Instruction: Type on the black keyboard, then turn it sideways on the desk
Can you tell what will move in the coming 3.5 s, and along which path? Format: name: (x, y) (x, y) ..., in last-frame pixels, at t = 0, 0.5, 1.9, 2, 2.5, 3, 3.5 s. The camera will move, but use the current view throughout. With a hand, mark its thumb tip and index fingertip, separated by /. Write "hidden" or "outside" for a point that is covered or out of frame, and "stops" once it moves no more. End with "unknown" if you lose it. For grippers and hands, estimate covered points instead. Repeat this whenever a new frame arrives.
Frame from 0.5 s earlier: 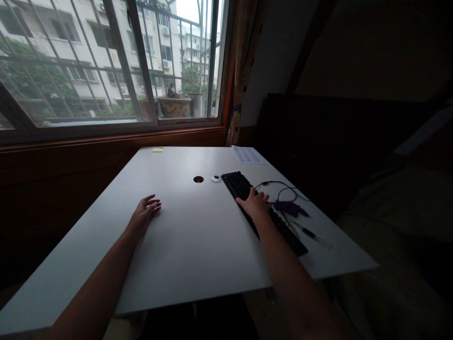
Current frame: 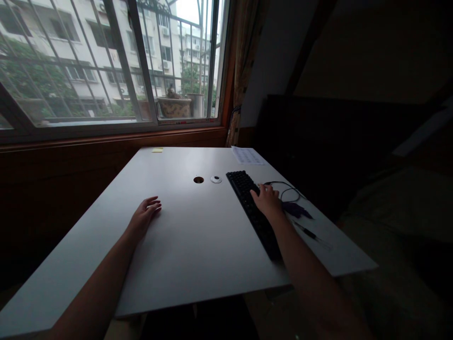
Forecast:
purple cloth: (295, 210) (282, 205) (274, 198) stops
clear pen with black grip: (309, 232) hidden (284, 213) (285, 212) (288, 221) stops
left hand: (159, 204)/(157, 199) (160, 205)/(160, 201) (161, 206)/(162, 203) (161, 205)/(162, 203) (187, 239)/(191, 211) (188, 243)/(192, 216) (188, 243)/(192, 217)
right hand: (253, 191)/(260, 185) (281, 209)/(285, 207) (283, 214)/(285, 217) (284, 210)/(286, 215) (215, 237)/(214, 207) (195, 246)/(194, 216) (195, 247)/(194, 217)

